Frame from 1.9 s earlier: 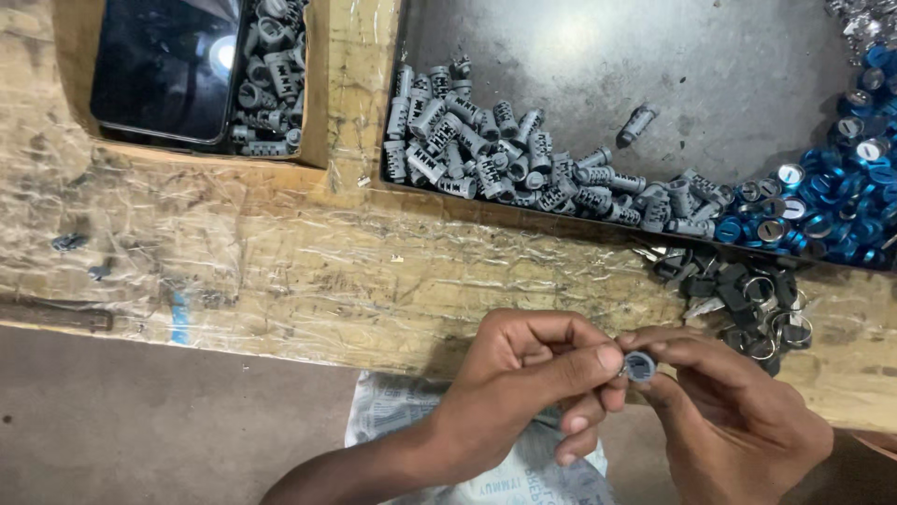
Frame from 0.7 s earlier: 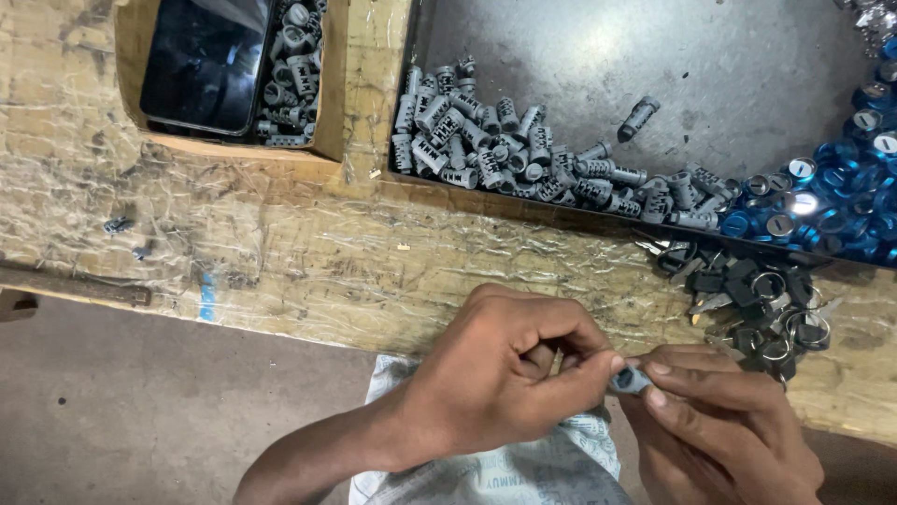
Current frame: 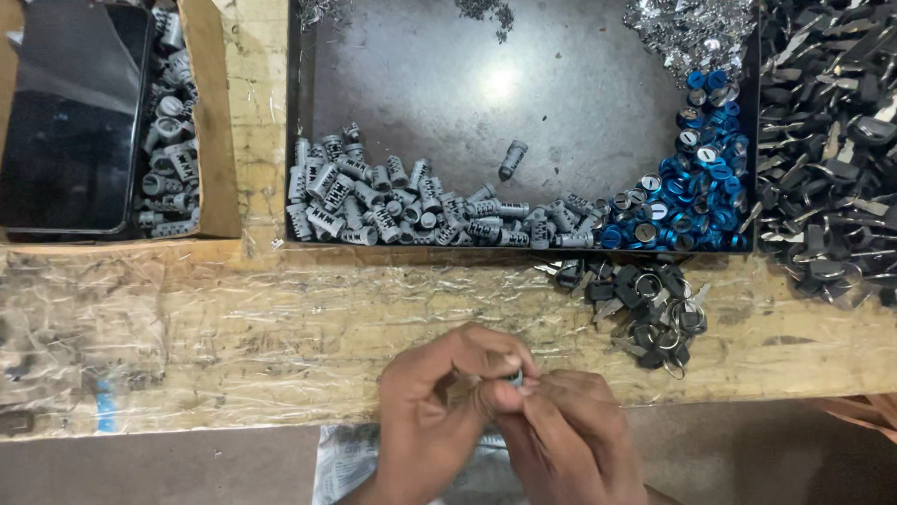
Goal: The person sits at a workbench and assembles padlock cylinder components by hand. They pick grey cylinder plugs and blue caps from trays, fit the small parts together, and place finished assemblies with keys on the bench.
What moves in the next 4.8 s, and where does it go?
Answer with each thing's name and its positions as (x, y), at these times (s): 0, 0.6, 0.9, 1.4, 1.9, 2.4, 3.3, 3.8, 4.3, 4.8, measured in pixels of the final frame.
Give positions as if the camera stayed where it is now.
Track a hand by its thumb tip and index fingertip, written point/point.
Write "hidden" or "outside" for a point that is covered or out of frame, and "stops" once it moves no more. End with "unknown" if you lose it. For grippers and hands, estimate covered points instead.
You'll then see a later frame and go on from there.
grey cylinder plug: (517, 379) (474, 328) (477, 326) (477, 335) (514, 440) (524, 431) (476, 382) (482, 402) (466, 379) (475, 357)
blue cylinder cap: hidden hidden (597, 139) (580, 266) (518, 446) (529, 436) (479, 378) (493, 389) (477, 374) (488, 357)
black-headed keys on a ring: hidden hidden hidden hidden hidden hidden (782, 365) (555, 386) (512, 379) (543, 317)
left hand: (522, 385)/(506, 371) (480, 333)/(480, 328) (491, 340)/(485, 333) (492, 356)/(483, 347) (505, 453)/(512, 417) (528, 431)/(521, 425) (475, 375)/(477, 363) (497, 386)/(507, 362) (464, 376)/(477, 357) (495, 343)/(520, 331)
right hand: (497, 387)/(530, 383) (620, 185)/(625, 172) (643, 162)/(619, 133) (590, 284)/(598, 273) (496, 471)/(519, 424) (585, 444)/(586, 449) (762, 355)/(795, 354) (573, 388)/(573, 357) (504, 376)/(507, 360) (586, 321)/(575, 284)

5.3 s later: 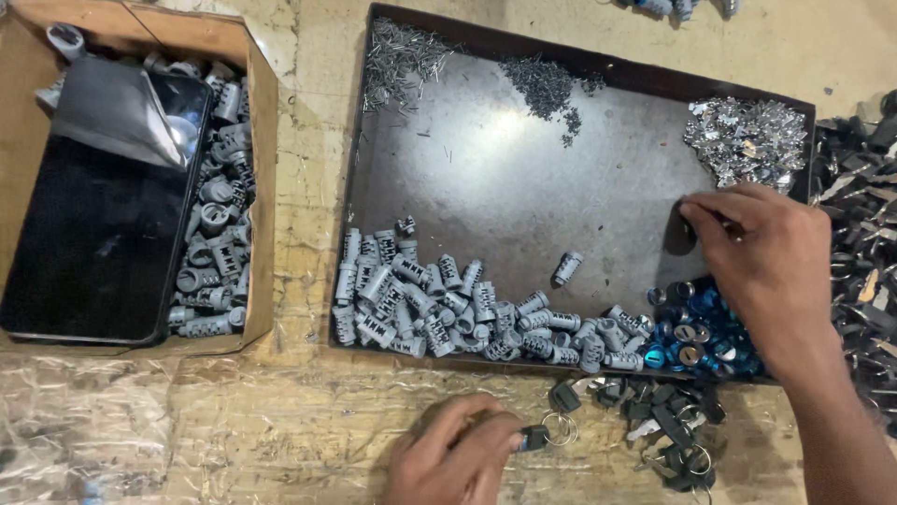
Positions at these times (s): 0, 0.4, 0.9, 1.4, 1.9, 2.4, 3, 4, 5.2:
left hand: (512, 443)/(513, 426) (497, 413)/(497, 404) (513, 422)/(519, 429) (504, 401)/(498, 406) (502, 407)/(497, 411) (570, 470)/(572, 476) (569, 488)/(558, 483) (473, 409)/(483, 414) (507, 446)/(517, 452)
right hand: (694, 199)/(697, 192) (677, 205)/(683, 203) (611, 386)/(587, 358) (614, 102)/(614, 91) (645, 122)/(641, 131) (624, 448)/(608, 443) (604, 459)/(607, 446) (521, 348)/(530, 343) (572, 423)/(569, 398)

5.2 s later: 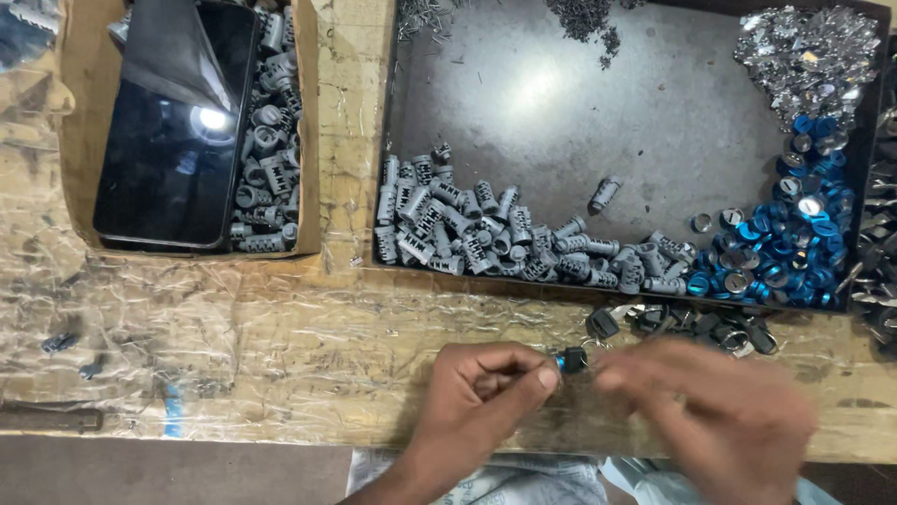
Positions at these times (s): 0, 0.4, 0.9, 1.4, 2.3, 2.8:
grey cylinder plug: hidden (670, 164) (651, 404) (615, 432) (567, 405) (531, 346)
left hand: (545, 380)/(555, 387) (529, 353)/(537, 359) (612, 395)/(624, 415) (597, 423)/(593, 432) (567, 404)/(564, 387) (524, 349)/(527, 341)
right hand: (611, 351)/(608, 326) (646, 188)/(664, 154) (659, 407)/(657, 371) (635, 425)/(624, 401) (595, 419)/(589, 385) (680, 190)/(683, 173)

